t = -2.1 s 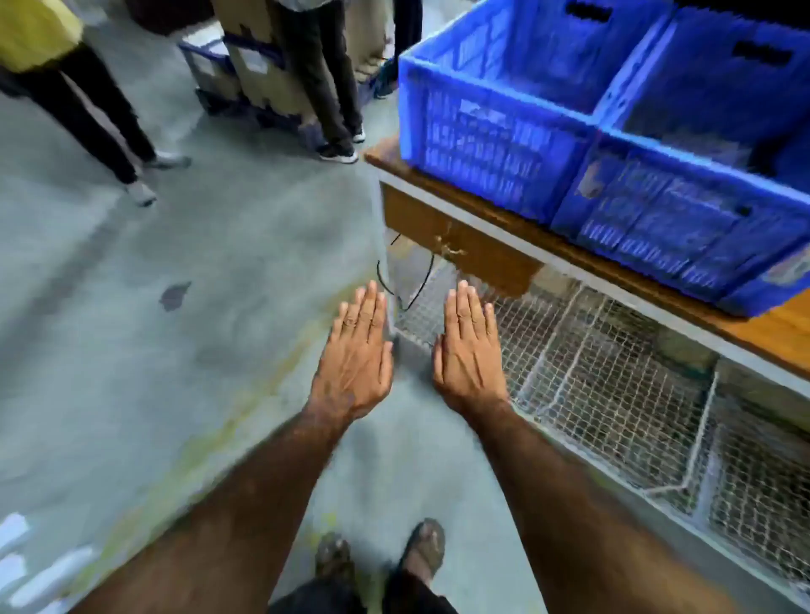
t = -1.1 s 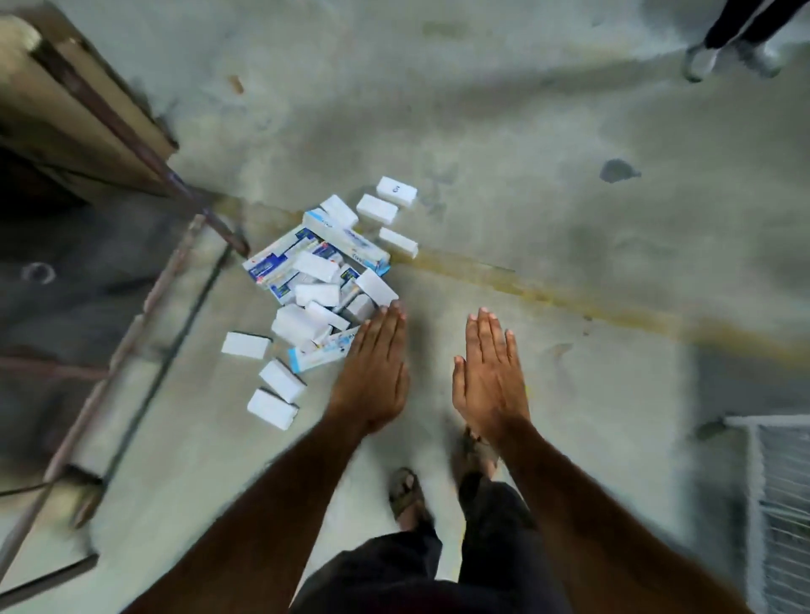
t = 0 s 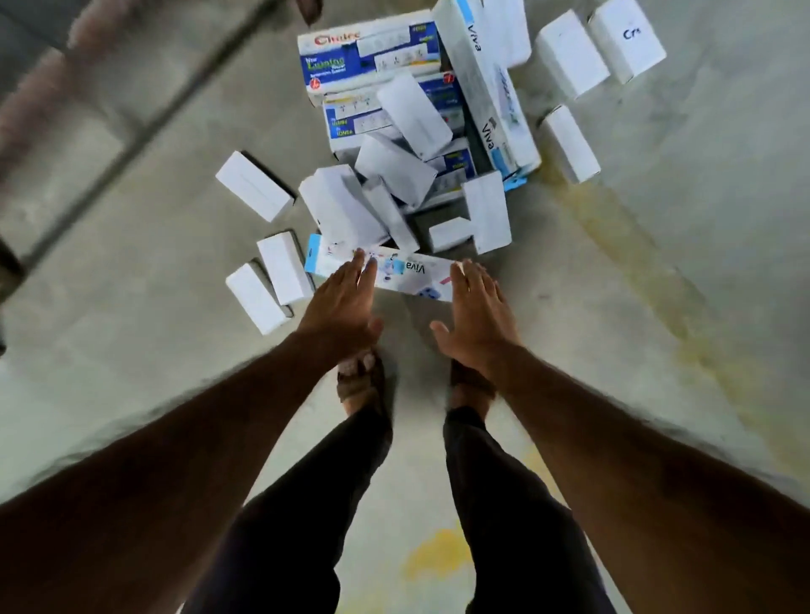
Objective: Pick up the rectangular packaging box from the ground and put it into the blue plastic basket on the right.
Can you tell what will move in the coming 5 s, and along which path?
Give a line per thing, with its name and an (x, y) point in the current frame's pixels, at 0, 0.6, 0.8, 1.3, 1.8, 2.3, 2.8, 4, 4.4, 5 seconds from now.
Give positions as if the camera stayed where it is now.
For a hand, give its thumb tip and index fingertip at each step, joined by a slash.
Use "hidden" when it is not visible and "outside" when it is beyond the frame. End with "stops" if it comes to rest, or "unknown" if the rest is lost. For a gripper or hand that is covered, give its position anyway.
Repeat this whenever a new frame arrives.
left hand: (381, 313)/(368, 254) (362, 278)/(353, 280) (373, 275)/(369, 278) (372, 277)/(382, 290) unknown
right hand: (432, 321)/(460, 262) (425, 283)/(426, 251) (420, 298)/(425, 260) (421, 340)/(453, 251) unknown

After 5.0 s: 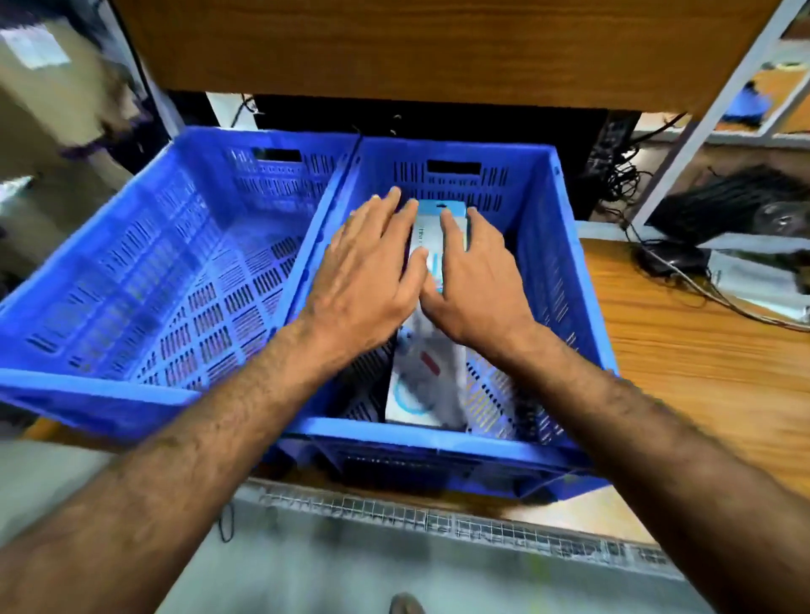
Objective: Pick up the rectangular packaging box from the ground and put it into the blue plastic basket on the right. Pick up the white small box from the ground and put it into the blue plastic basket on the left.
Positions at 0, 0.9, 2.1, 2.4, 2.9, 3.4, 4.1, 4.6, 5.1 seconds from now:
right hand: (422, 266)/(454, 212) outside unknown

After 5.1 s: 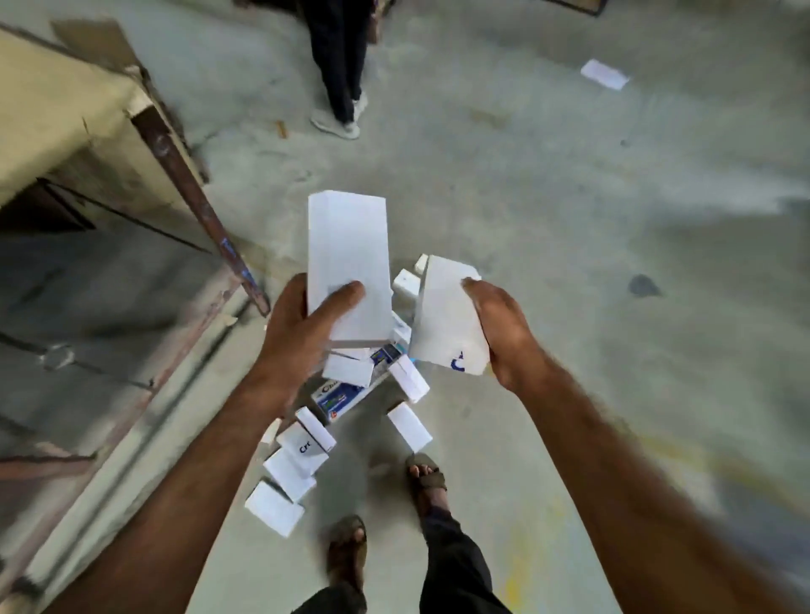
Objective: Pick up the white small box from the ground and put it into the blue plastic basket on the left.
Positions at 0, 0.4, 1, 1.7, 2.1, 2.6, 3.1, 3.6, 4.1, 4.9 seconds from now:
small white box: (349, 266) outside hidden hidden hidden hidden hidden hidden hidden hidden
small white box: (449, 315) outside hidden hidden hidden hidden hidden hidden hidden hidden
left hand: (361, 291)/(353, 282) (777, 372)/(672, 302) unknown
right hand: (463, 282)/(458, 285) outside unknown

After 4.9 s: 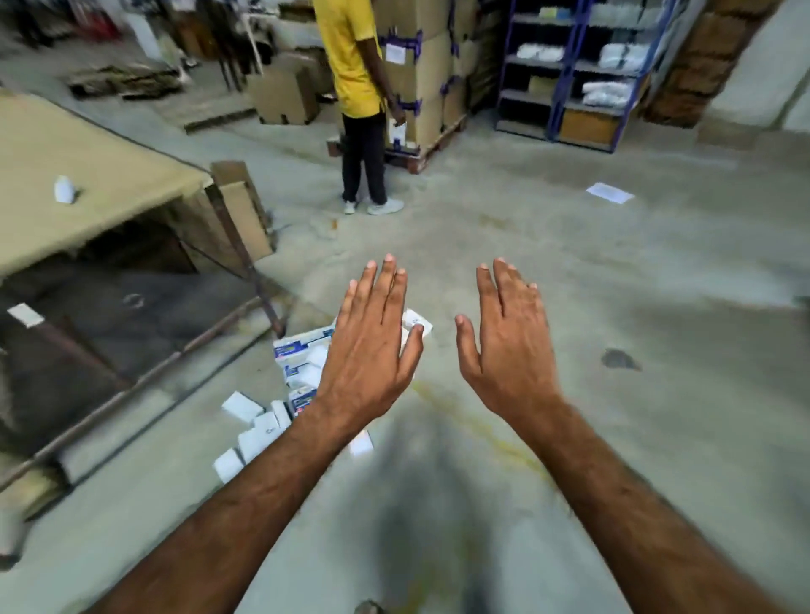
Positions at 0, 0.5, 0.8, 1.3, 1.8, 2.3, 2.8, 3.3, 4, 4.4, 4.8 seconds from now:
small white box marked Crr: (267, 427) (267, 427) (267, 427) (267, 427) (267, 427) (267, 427) (263, 424) (264, 364) (274, 222) (376, 235) (781, 456)
small white box: (281, 414) (281, 414) (281, 414) (281, 414) (281, 414) (281, 414) (277, 408) (294, 361) (330, 237) (456, 269) outside
left hand: (416, 325)/(399, 270) (241, 359)/(218, 328) (251, 345)/(233, 321) (289, 381)/(273, 366) (290, 425)/(275, 416) (273, 437)/(258, 439) (281, 431)/(259, 429) (272, 373)/(268, 378) (268, 232)/(292, 243) (360, 251)/(395, 266) (731, 516)/(752, 500)
right hand: (466, 317)/(488, 272) (288, 344)/(295, 307) (287, 335)/(295, 306) (313, 391)/(321, 371) (307, 423)/(314, 406) (269, 435)/(275, 415) (280, 424)/(287, 401) (298, 372)/(308, 365) (319, 264)/(344, 243) (439, 313)/(488, 291) outside

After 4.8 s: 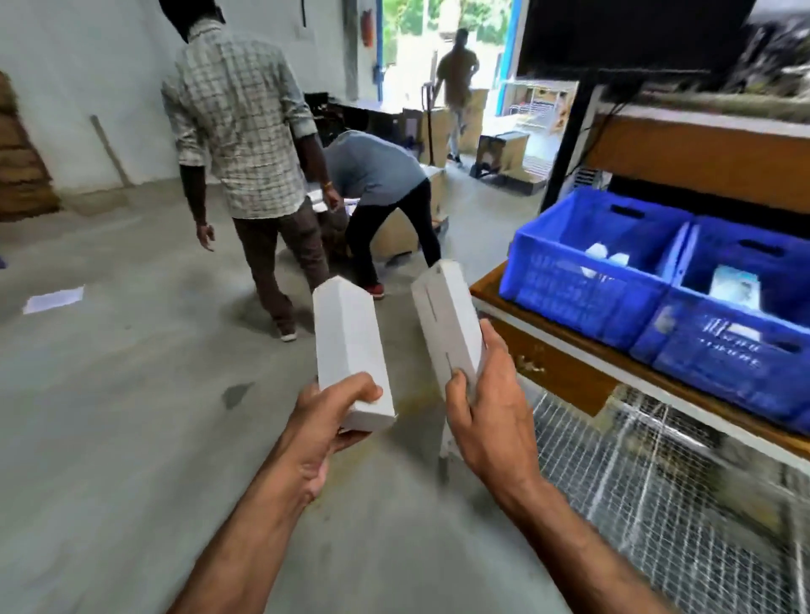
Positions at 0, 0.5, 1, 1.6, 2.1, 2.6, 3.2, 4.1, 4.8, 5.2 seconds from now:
small white box marked Crr: (352, 352) (551, 227) (598, 163) (580, 231) (574, 251) (593, 216) hidden hidden hidden hidden
small white box: (447, 329) (631, 252) (643, 181) (646, 242) (623, 246) (645, 227) hidden hidden hidden hidden
left hand: (374, 397)/(368, 378) (556, 252)/(541, 248) (596, 189)/(574, 177) (579, 245)/(562, 233) (585, 257)/(563, 243) (584, 207)/(578, 191) (425, 252)/(405, 232) outside unknown
right hand: (460, 370)/(489, 319) (626, 288)/(666, 258) (639, 210)/(677, 186) (631, 262)/(659, 237) (618, 256)/(631, 251) (600, 213)/(614, 200) (446, 250)/(444, 228) outside outside unknown

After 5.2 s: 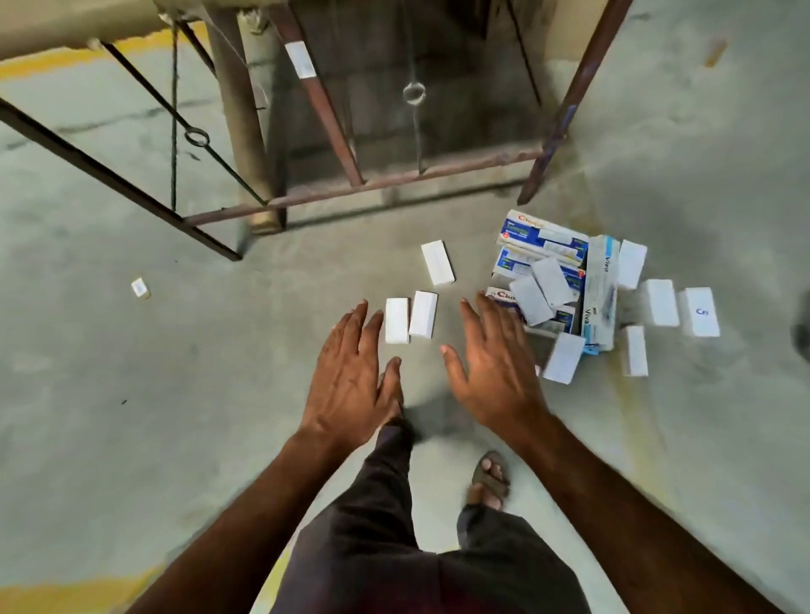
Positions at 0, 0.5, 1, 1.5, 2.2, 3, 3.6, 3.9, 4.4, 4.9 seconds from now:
small white box: (396, 320) (396, 320) (396, 320) (398, 319) (404, 305) (504, 179) hidden hidden hidden hidden
small white box: (423, 314) (423, 314) (423, 314) (424, 310) (435, 312) (604, 299) hidden hidden hidden hidden
left hand: (394, 358)/(373, 314) (394, 314)/(381, 289) (403, 329)/(383, 315) (410, 329)/(385, 314) (410, 315)/(412, 314) (505, 258)/(541, 226) unknown
right hand: (447, 341)/(468, 297) (408, 307)/(426, 283) (408, 320)/(431, 306) (408, 315)/(437, 299) (437, 308)/(438, 309) (546, 271)/(578, 263) unknown

